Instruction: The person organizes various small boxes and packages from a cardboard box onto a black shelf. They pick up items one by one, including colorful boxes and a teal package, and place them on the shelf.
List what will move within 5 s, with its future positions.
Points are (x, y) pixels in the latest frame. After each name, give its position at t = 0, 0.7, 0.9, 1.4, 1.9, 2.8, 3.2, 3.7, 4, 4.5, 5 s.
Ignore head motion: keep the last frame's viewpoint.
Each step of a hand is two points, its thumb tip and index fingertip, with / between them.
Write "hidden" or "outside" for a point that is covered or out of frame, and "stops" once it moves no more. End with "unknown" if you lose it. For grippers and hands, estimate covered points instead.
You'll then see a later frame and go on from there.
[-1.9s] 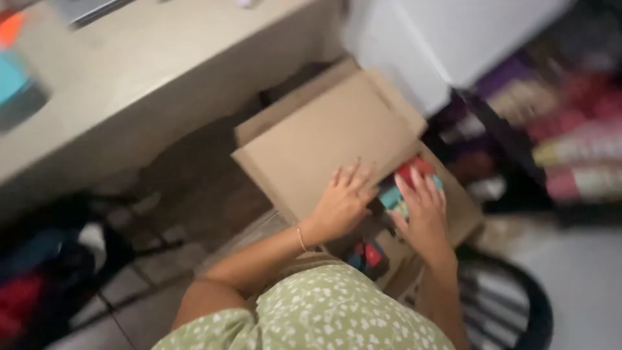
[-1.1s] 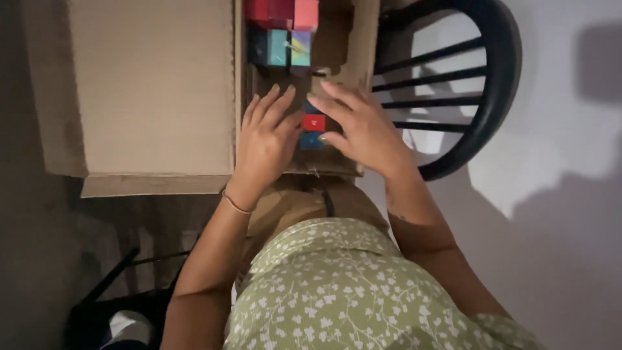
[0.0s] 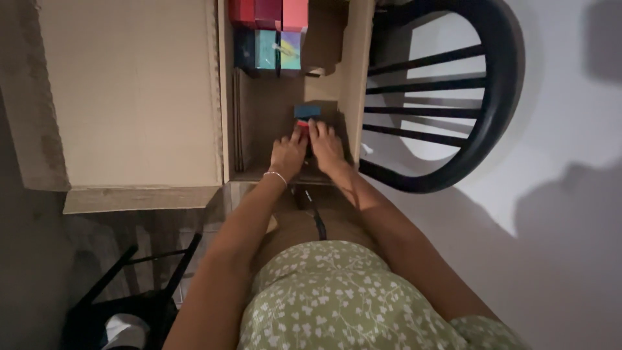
large open cardboard box: (287, 87) (287, 87) (287, 87) (287, 87) (287, 87) (287, 87) (287, 87) (287, 87) (287, 87) (285, 81) (269, 110)
small red and white carton: (303, 125) (304, 125) (302, 125) (295, 115) (306, 98) (299, 83) (307, 131) (302, 144) (317, 147) (307, 153) (307, 153)
small dark blue carton: hidden (295, 145) (296, 144) (293, 144) (273, 104) (248, 74) (289, 100) (301, 127) (283, 146) stops
left hand: (299, 151)/(306, 136) (290, 162)/(285, 128) (290, 162)/(286, 117) (294, 165)/(277, 86) (280, 101)/(282, 83) (273, 55)/(287, 51) (294, 108)/(291, 76) (305, 153)/(296, 109) (216, 108)/(205, 82) (221, 106)/(216, 99) (210, 149)/(215, 155)
right hand: (323, 156)/(311, 121) (308, 153)/(298, 130) (300, 157)/(293, 124) (303, 154)/(292, 76) (303, 64)/(283, 72) (302, 76)/(308, 55) (302, 140)/(306, 113) (313, 123)/(315, 116) (320, 128)/(328, 106) (344, 102)/(351, 87) (333, 125)/(338, 111)

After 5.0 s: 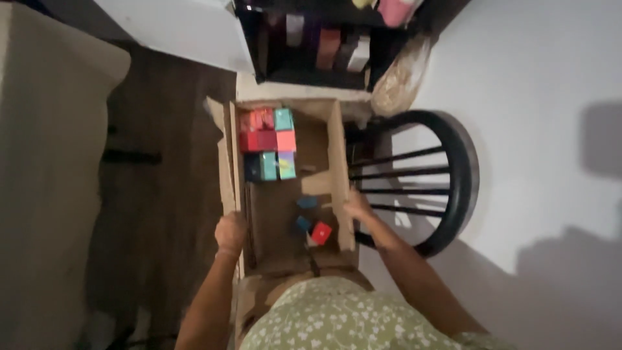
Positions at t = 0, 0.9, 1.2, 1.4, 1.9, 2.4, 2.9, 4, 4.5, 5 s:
tall coral pink and white carton: (286, 141) (286, 141) (257, 57) (268, 64) (290, 109) (329, 218) outside (368, 173) (350, 201) (337, 164)
left hand: (237, 219)/(239, 225) (279, 155)/(284, 137) (275, 152)/(280, 134) (274, 156)/(282, 136) (282, 166)/(277, 136) (331, 183)/(312, 159) (308, 192)/(328, 196) (306, 157)/(315, 139) (336, 193)/(336, 164) (326, 184)/(318, 152)
right hand: (344, 201)/(348, 190) (309, 152)/(293, 134) (301, 143)/(290, 127) (302, 142)/(288, 130) (307, 149)/(304, 137) (334, 128)/(334, 104) (353, 138)/(338, 98) (390, 88)/(361, 74) (378, 101)/(324, 90) (360, 159)/(356, 110)

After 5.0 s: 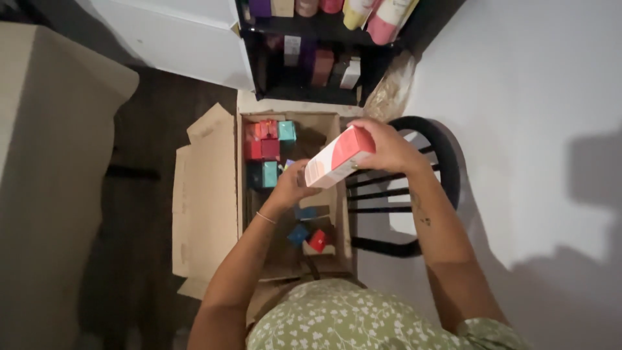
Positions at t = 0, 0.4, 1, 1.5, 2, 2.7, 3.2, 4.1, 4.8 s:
tall coral pink and white carton: (339, 157) (322, 66) (309, 48) (310, 42) (301, 32) stops
tall maroon and pink carton: (270, 149) (270, 149) (270, 149) (270, 149) (270, 149) (283, 148) (292, 121) (323, 114) (319, 115)
left hand: (324, 192)/(316, 162) (299, 147)/(278, 118) (290, 146)/(279, 130) (287, 156)/(283, 141) (278, 160)/(276, 145) (283, 164)/(282, 141) (295, 155)/(269, 130) (307, 151)/(295, 126) (290, 129)/(286, 119)
right hand: (356, 165)/(351, 121) (332, 91)/(334, 66) (318, 62)/(323, 56) (312, 87)/(314, 58) (297, 149)/(295, 135) (292, 161)/(287, 142) (289, 136)/(305, 115) (319, 120)/(335, 101) (333, 132)/(337, 104)

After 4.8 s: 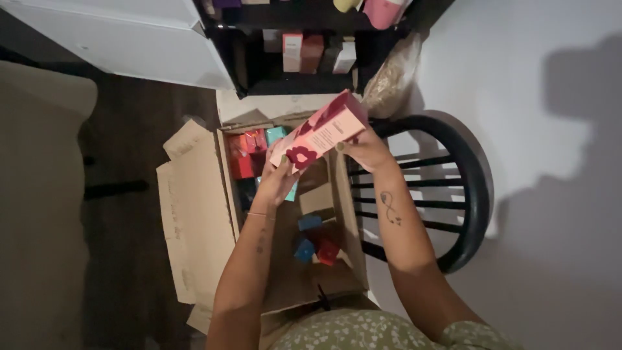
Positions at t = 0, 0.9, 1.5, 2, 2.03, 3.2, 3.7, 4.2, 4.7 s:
tall maroon and pink carton: (319, 133) (301, 65) (295, 64) stops
tall red carton with white label: (242, 166) (242, 166) (242, 166) (245, 159) (246, 160) (271, 154) (278, 151) (314, 129) (332, 74)
left hand: (288, 155)/(281, 139) (277, 146)/(265, 128) (294, 153)/(288, 137) (269, 164)/(262, 153) (272, 168)/(264, 156) (276, 184)/(252, 158) (266, 179)/(235, 165) (272, 145)/(272, 135) (322, 154)/(318, 135)
right hand: (336, 149)/(338, 115) (299, 78)/(308, 57) (290, 102)/(294, 70) (286, 167)/(278, 156) (286, 169)/(278, 158) (262, 158)/(279, 149) (286, 153)/(301, 147) (334, 130)/(346, 98) (334, 81)/(353, 53)

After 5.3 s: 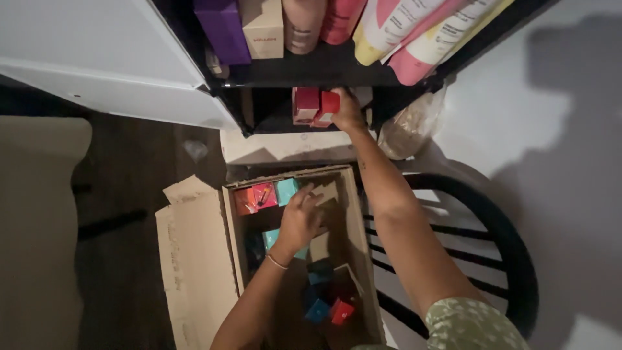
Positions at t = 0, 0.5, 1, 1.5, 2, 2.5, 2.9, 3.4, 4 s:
large open cardboard box: (303, 264) (303, 264) (303, 264) (303, 264) (295, 275) (299, 281) (297, 274) stops
purple, yellow and green rainbow box: (297, 242) (297, 242) (297, 242) (297, 242) (297, 242) (297, 242) (297, 242) (310, 238) (309, 258)
left hand: (322, 213)/(325, 196) (323, 214)/(326, 198) (336, 264)/(334, 248) (305, 303)/(308, 284) (265, 314)/(266, 297) (266, 317)/(269, 302) (290, 268)/(285, 246) (282, 265)/(279, 240) (312, 266)/(266, 229)
right hand: (331, 113)/(331, 89) (329, 119)/(343, 84) (315, 233)/(315, 224) (329, 295)/(323, 269) (323, 328)/(322, 298) (311, 302)/(318, 287) (290, 246)/(307, 232) (304, 237)/(315, 233) (334, 245)/(349, 226)

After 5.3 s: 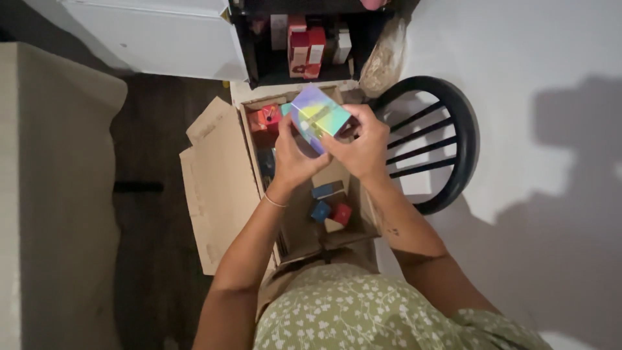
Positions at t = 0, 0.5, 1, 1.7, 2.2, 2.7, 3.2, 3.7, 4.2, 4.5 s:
purple, yellow and green rainbow box: (319, 117) (316, 132) (313, 139) (320, 142) (321, 146) (323, 139) (325, 125) (290, 60) (277, 62) (274, 62)
left hand: (335, 153)/(296, 111) (330, 154)/(291, 111) (326, 157)/(290, 116) (329, 162)/(295, 118) (327, 168)/(299, 127) (331, 166)/(299, 124) (334, 149)/(302, 113) (300, 129)/(284, 101) (284, 87)/(276, 71) (284, 84)/(274, 67)
right hand: (322, 130)/(341, 108) (330, 120)/(317, 106) (320, 112)/(321, 113) (322, 117)/(327, 116) (321, 130)/(331, 121) (332, 110)/(334, 102) (322, 152)/(336, 126) (303, 79)/(315, 55) (284, 76)/(288, 58) (281, 74)/(286, 53)

